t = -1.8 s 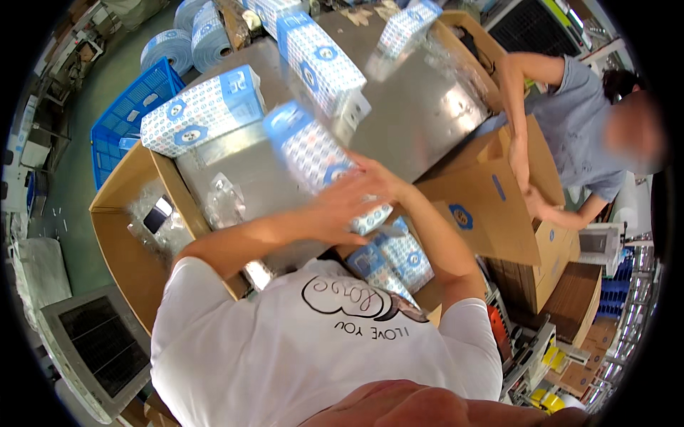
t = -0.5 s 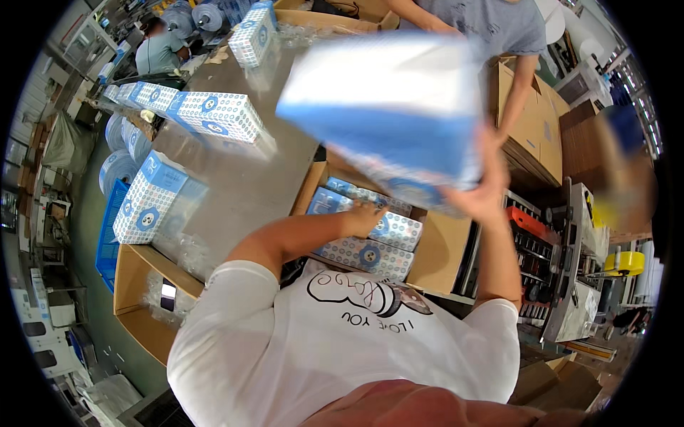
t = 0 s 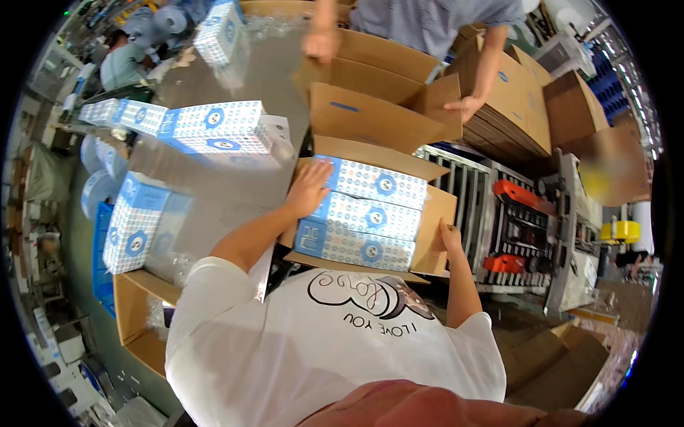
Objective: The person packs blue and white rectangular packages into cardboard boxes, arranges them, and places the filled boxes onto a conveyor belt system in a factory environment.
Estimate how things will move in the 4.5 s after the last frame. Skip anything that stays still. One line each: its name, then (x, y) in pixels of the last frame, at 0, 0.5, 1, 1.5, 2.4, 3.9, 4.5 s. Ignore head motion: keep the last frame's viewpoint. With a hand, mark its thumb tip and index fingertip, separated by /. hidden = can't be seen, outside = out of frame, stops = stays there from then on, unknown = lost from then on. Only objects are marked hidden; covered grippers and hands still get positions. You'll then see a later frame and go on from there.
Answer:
brown cardboard box: (369, 213) (397, 201) (399, 190) (396, 204) (514, 213) hidden hidden
brown cardboard box: hidden hidden hidden hidden outside (486, 226) (417, 200)
left hand: (325, 191)/(326, 168) (351, 186)/(351, 167) (375, 201)/(371, 174) (368, 185)/(358, 163) (464, 213)/(456, 194) (390, 202)/(382, 190) (363, 148)/(346, 141)
right hand: (439, 213)/(444, 215) (408, 221)/(433, 195) (430, 199)/(448, 161) (446, 204)/(457, 190) (446, 238)/(450, 236) (601, 282)/(602, 277) (490, 234)/(499, 197)

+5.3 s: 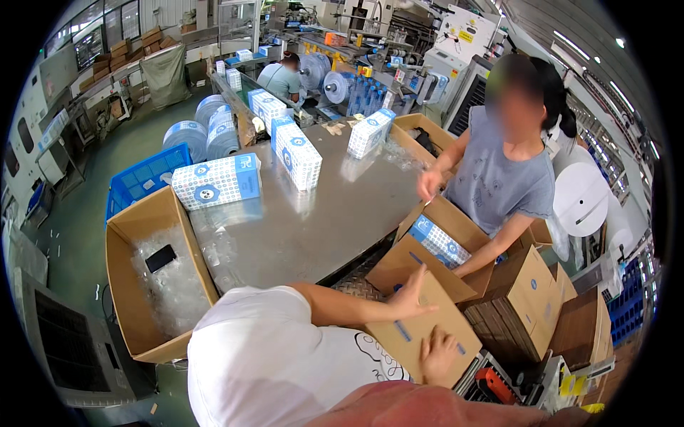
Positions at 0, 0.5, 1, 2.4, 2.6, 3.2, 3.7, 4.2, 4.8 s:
brown cardboard box: (422, 326) (387, 298) (425, 335) (324, 256) stops
blue and white tissue package: hidden hidden hidden (247, 103) (247, 103) (287, 158) (272, 209) (258, 213) (396, 298)
blue and white tissue package: hidden hidden hidden (230, 87) (230, 87) (230, 87) (230, 87) (279, 177) (338, 185)
left hand: (429, 315)/(423, 273) (359, 248)/(361, 240) (385, 290)/(383, 278) (300, 271)/(302, 251) (301, 271)/(301, 251) (301, 272)/(300, 252) (291, 243)/(305, 210) (284, 242)/(294, 219) (380, 316)/(403, 292)
right hand: (430, 342)/(447, 325) (413, 368)/(409, 370) (379, 341)/(378, 329) (252, 240)/(249, 229) (227, 195)/(223, 186) (309, 184)/(312, 157) (310, 214)/(305, 194) (335, 216)/(335, 181) (396, 241)/(406, 189)

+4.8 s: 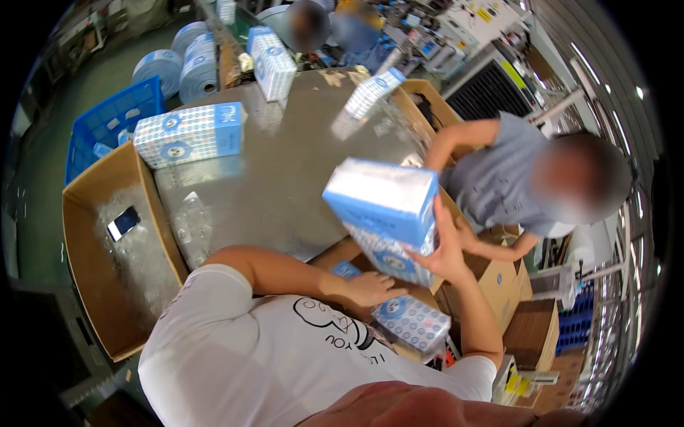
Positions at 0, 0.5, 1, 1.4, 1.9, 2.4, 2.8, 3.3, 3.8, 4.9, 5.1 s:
blue and white tissue package: (398, 312) (312, 297) hidden hidden hidden hidden hidden hidden hidden hidden hidden
blue and white tissue package: (387, 219) (325, 281) hidden hidden hidden hidden hidden hidden hidden hidden hidden
blue and white tissue package: (271, 64) (271, 64) (285, 91) (291, 137) (270, 190) (237, 103) (236, 91) (380, 313) (327, 328) (323, 317) (323, 317)
blue and white tissue package: hidden (251, 29) (251, 29) (251, 29) (251, 29) (278, 68) (310, 155) (433, 198) (351, 285) stops
clear plastic hook packets: hidden hidden hidden hidden hidden hidden hidden (199, 216) (199, 216) (236, 215) (263, 220)
left hand: (368, 311)/(395, 291) (317, 306)/(313, 308) (273, 270)/(277, 269) (288, 242)/(291, 232) (275, 213)/(296, 174) (223, 155)/(212, 110) (208, 108)/(231, 97) (343, 313)/(382, 284) (311, 330)/(332, 317) (193, 209)/(199, 203) (209, 199)/(217, 195)
right hand: (406, 250)/(432, 198) (316, 298)/(317, 282) (290, 121)/(299, 98) (325, 181)/(320, 158) (344, 201)/(346, 212) (323, 136)/(331, 122) (294, 129)/(316, 104) (428, 240)/(463, 199) (345, 304)/(348, 279) (249, 214)/(251, 194) (276, 221)/(278, 198)

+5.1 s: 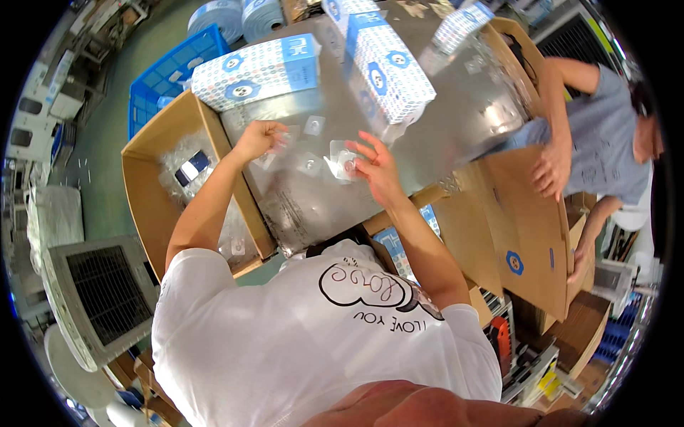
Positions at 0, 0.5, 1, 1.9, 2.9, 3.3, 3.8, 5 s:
brown cardboard box: (427, 243) (427, 243) (427, 243) (427, 243) (427, 243) (427, 261) (458, 291) (484, 326)
blue and white tissue package: (388, 69) (388, 69) (388, 69) (344, 135) (426, 258) (428, 260) (428, 260) hidden
blue and white tissue package: (347, 11) (347, 11) (347, 11) (367, 44) (483, 247) (453, 247) (453, 247) hidden
clear plastic hook packets: (344, 160) (457, 260) hidden hidden hidden hidden hidden hidden
clear plastic hook packets: (278, 146) (441, 222) hidden hidden hidden hidden hidden hidden
left hand: (282, 138)/(291, 133) (439, 217)/(445, 207) (372, 169)/(385, 156) (328, 138)/(354, 98) (414, 256)/(440, 253) (426, 226)/(445, 217) (450, 231)/(455, 219) (464, 291)/(476, 265)
right hand: (358, 161)/(361, 135) (460, 260)/(469, 243) (440, 220)/(442, 221) (380, 67)/(393, 35) (474, 283)/(502, 258) (452, 307)/(461, 309) (467, 327)/(477, 328) (491, 324)/(501, 320)

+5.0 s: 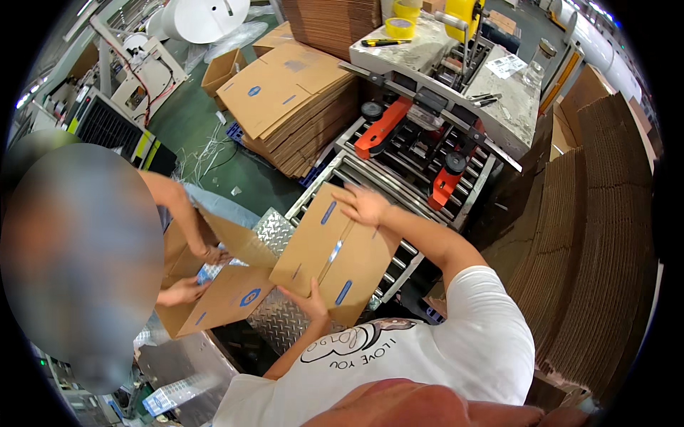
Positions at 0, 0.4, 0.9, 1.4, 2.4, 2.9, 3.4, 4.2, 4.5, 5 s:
brown cardboard box: (337, 252) (389, 164) (408, 170) (408, 170) hidden hidden hidden hidden hidden hidden
brown cardboard box: hidden hidden hidden hidden (299, 327) (272, 330) (280, 328) (268, 324) (280, 319) (295, 324)
left hand: (315, 279)/(282, 282) (358, 189)/(324, 190) (356, 267)/(348, 262) (349, 312)/(346, 305) (272, 370)/(258, 360) (215, 328)/(214, 330) (252, 341)/(227, 323) (222, 362)/(214, 354) (241, 365)/(248, 348) (259, 355)/(251, 347)
right hand: (347, 211)/(338, 194) (375, 162)/(370, 141) (385, 311)/(381, 306) unknown

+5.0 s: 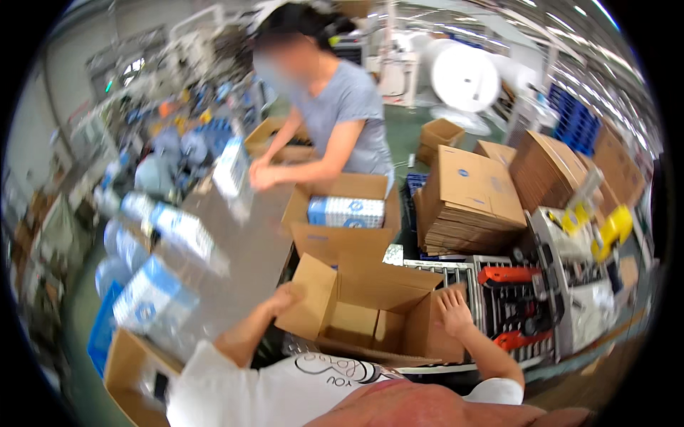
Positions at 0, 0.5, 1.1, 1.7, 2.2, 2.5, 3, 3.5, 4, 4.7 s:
brown cardboard box: (374, 310) (315, 308) stops
blue and white tissue package: (184, 232) (184, 232) (201, 250) (190, 292) (197, 293) (281, 287) (314, 350) hidden hidden (314, 343)
blue and white tissue package: (140, 207) (140, 207) (140, 207) (158, 229) (197, 261) (204, 249) (314, 322) hidden hidden (340, 331)
clear plastic hook packets: hidden hidden hidden hidden hidden (192, 350) (192, 350) (196, 348) (249, 310) hidden
clear plastic hook packets: hidden hidden hidden hidden hidden (174, 332) (174, 332) (174, 332) (183, 334) (312, 325)
left hand: (305, 299)/(306, 290) (275, 301)/(277, 287) (221, 336)/(213, 314) (219, 304)/(217, 277) (220, 303)/(216, 278) (293, 309)/(291, 273) (310, 345)/(316, 338) (176, 352)/(172, 345) (196, 344)/(190, 339) (302, 330)/(308, 328)
right hand: (429, 320)/(435, 296) (372, 333)/(388, 317) (233, 251)/(220, 223) (197, 234)/(192, 212) (237, 253)/(218, 224) (268, 247)/(242, 202) (328, 340)/(316, 320) (198, 353)/(193, 341) (247, 312)/(247, 304) (340, 362)/(337, 358)

